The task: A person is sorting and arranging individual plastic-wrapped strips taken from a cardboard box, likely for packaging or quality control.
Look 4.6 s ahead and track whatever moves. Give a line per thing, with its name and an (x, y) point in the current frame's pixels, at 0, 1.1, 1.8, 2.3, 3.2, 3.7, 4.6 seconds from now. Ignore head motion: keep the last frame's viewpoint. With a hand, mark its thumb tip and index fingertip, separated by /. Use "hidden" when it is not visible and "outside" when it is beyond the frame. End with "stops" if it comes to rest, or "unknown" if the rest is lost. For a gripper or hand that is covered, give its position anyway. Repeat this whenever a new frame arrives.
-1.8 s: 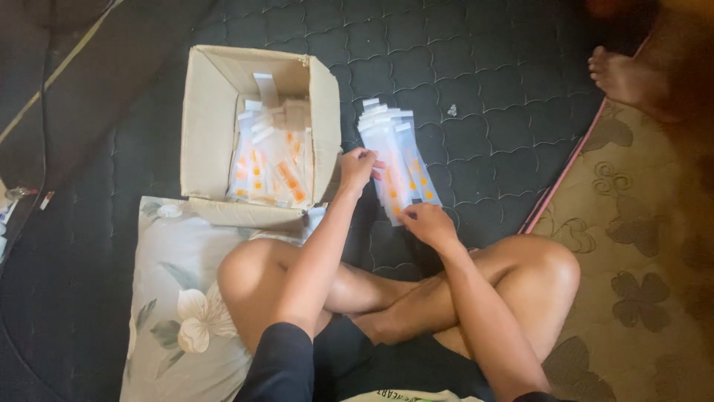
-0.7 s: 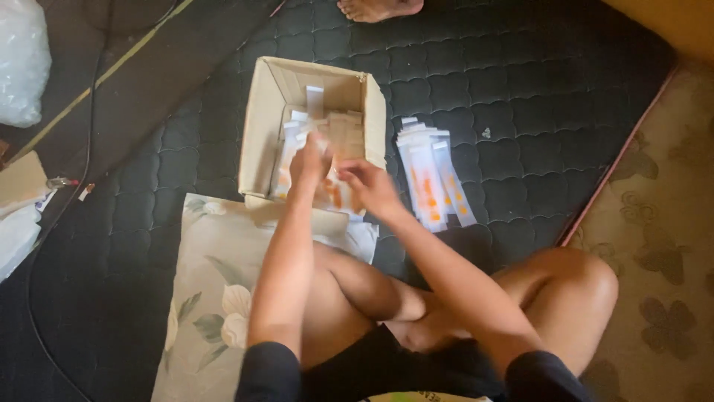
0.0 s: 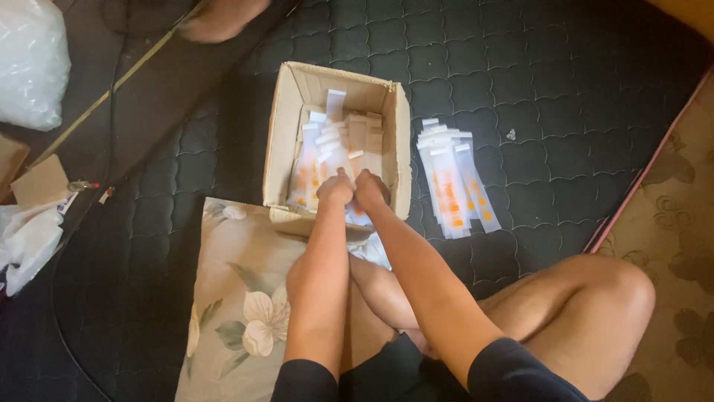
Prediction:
clear plastic strip with orange print: (347, 179) (472, 232) (458, 216) (462, 203) (464, 205) (487, 229) (441, 233)
left hand: (342, 176)/(340, 170) (424, 207)/(426, 194) (404, 197)/(403, 191) (407, 195)/(406, 193) (409, 196)/(408, 194) (461, 244)/(455, 231) (438, 182)/(438, 183)
right hand: (359, 183)/(362, 180) (486, 231)/(480, 235) (494, 220)/(490, 214) (510, 208)/(508, 202) (512, 213)/(509, 207) (497, 197)/(499, 190) (449, 270)/(442, 256)

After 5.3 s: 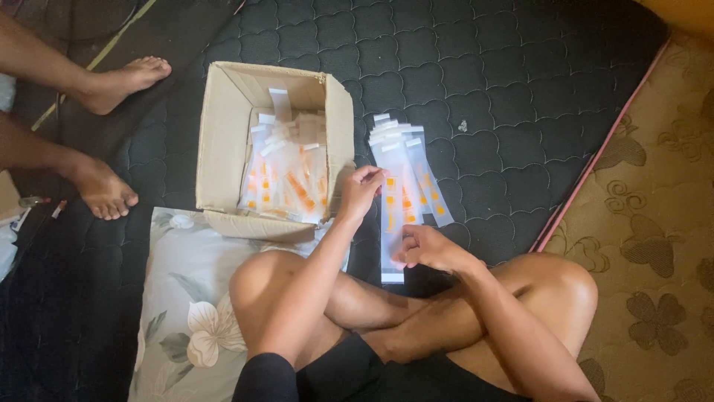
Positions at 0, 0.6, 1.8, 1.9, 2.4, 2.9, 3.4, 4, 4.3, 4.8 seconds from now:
clear plastic strip with orange print: (392, 223) (394, 222) (420, 184) (415, 182) (416, 182) (417, 182) (418, 206) (400, 206) stops
left hand: (385, 173)/(386, 173) (383, 171)/(383, 170) (372, 187)/(369, 186) (367, 184)/(365, 184) (368, 182)/(365, 180) (368, 182)/(365, 179) (394, 207)/(400, 193) (390, 168)/(390, 169) stops
right hand: (402, 261)/(395, 248) (407, 261)/(400, 252) (439, 190)/(439, 189) (450, 185)/(450, 185) (452, 186)/(453, 188) (452, 188)/(455, 188) (419, 196)/(424, 188) (395, 236)/(397, 229) (393, 242)/(395, 235) (394, 242)/(393, 234)

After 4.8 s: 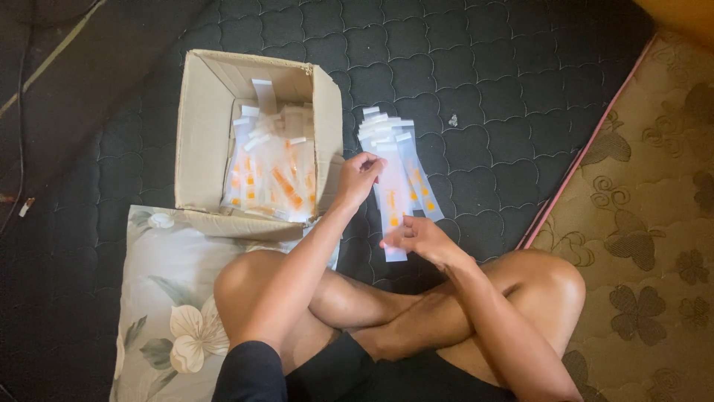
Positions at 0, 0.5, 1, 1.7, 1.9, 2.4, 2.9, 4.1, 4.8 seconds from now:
clear plastic strip with orange print: (390, 204) (391, 204) (390, 200) (399, 224) (394, 221) (379, 210) (379, 211) (426, 192) (407, 184)
left hand: (384, 163)/(384, 165) (384, 162)/(385, 164) (376, 172)/(377, 174) (393, 204)/(402, 180) (390, 187)/(391, 187) (372, 165)/(373, 165) (376, 166)/(377, 166) (389, 198)/(387, 193) (351, 184)/(358, 179)
right hand: (386, 242)/(385, 234) (387, 244)/(385, 234) (388, 229)/(386, 227) (427, 183)/(402, 199) (405, 198)/(392, 201) (386, 250)/(379, 259) (387, 252)/(380, 261) (417, 196)/(423, 203) (449, 180)/(452, 183)

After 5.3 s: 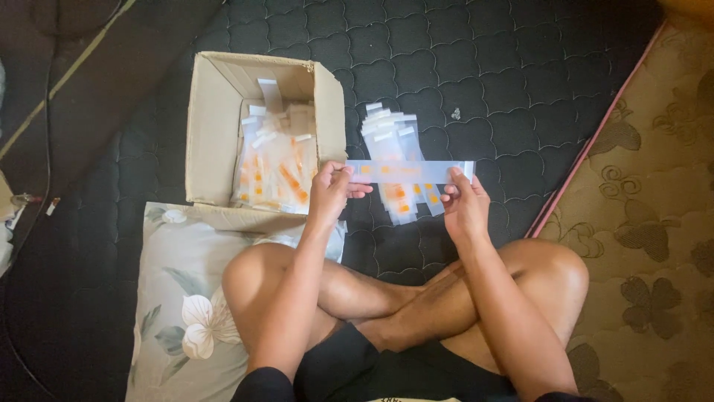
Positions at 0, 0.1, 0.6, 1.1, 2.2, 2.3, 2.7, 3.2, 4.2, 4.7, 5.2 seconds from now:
clear plastic strip with orange print: (409, 172) (409, 172) (408, 170) (415, 201) (382, 209) (382, 208) (382, 209) (383, 209) (437, 181) (415, 175) (410, 171)
left hand: (348, 170)/(351, 167) (349, 169)/(351, 167) (344, 168)/(348, 165) (387, 193)/(392, 180) (372, 160)/(372, 163) (372, 160)/(372, 163) (372, 160)/(372, 162) (372, 160)/(372, 162) (403, 196)/(400, 193) (372, 187)/(368, 182) (361, 179)/(359, 174)
right hand: (454, 170)/(456, 168) (454, 171)/(455, 169) (452, 171)/(454, 168) (424, 180)/(428, 170) (387, 247)/(384, 241) (384, 248)/(382, 243) (383, 251)/(384, 249) (384, 248)/(385, 247) (407, 192)/(412, 198) (447, 178)/(450, 176) (455, 179)/(458, 178)

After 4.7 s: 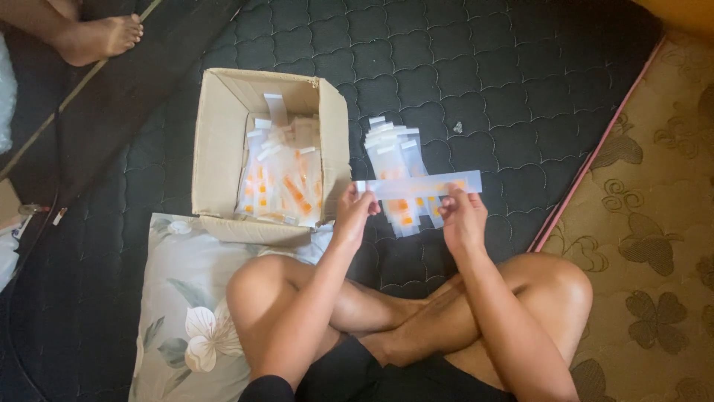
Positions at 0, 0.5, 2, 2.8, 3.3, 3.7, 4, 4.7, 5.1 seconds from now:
clear plastic strip with orange print: (418, 185) (413, 182) (393, 218) (392, 213) (410, 206) (405, 219) (393, 219) stops
left hand: (375, 197)/(371, 192) (364, 190)/(363, 184) (375, 181)/(378, 179) (373, 178)/(374, 177) (393, 204)/(391, 204) (399, 196)/(399, 196) (382, 183)/(383, 185) stops
right hand: (450, 188)/(452, 186) (457, 189)/(461, 188) (393, 239)/(395, 237) (399, 253)/(397, 251) (423, 204)/(421, 206) (417, 202)/(404, 199) (404, 226)/(394, 229) (397, 256)/(390, 265) (396, 258)/(389, 266)

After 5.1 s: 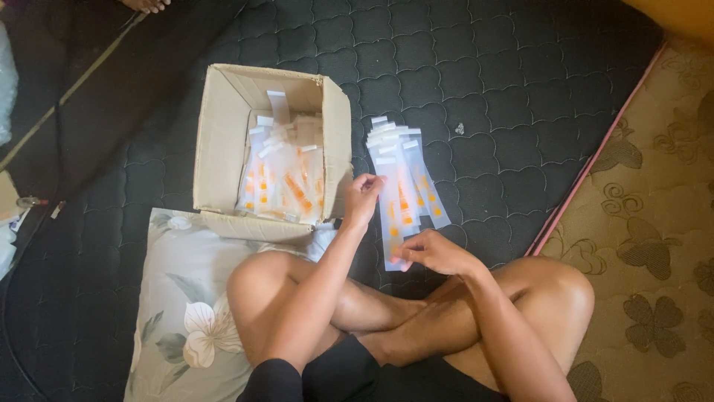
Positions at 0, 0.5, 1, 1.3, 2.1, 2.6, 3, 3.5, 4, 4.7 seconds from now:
clear plastic strip with orange print: (392, 216) (393, 212) (395, 188) stops
clear plastic strip with orange print: hidden hidden hidden hidden (298, 179) (292, 192) (355, 178) (411, 208) (413, 215) (407, 200)
left hand: (383, 179)/(383, 181) (385, 174)/(383, 176) (397, 187)/(381, 167) (359, 163)/(363, 155) (289, 183)/(292, 177) (273, 155)/(278, 149) (322, 177)/(323, 171) (367, 199)/(371, 195) (367, 203)/(371, 199) (349, 193)/(352, 192)
right hand: (397, 255)/(390, 263) (401, 252)/(395, 259) (403, 251)/(416, 237) (374, 224)/(381, 205) (308, 192)/(313, 167) (288, 180)/(294, 180) (370, 177)/(364, 171) (430, 205)/(426, 204) (412, 210)/(411, 205) (448, 206)/(447, 201)

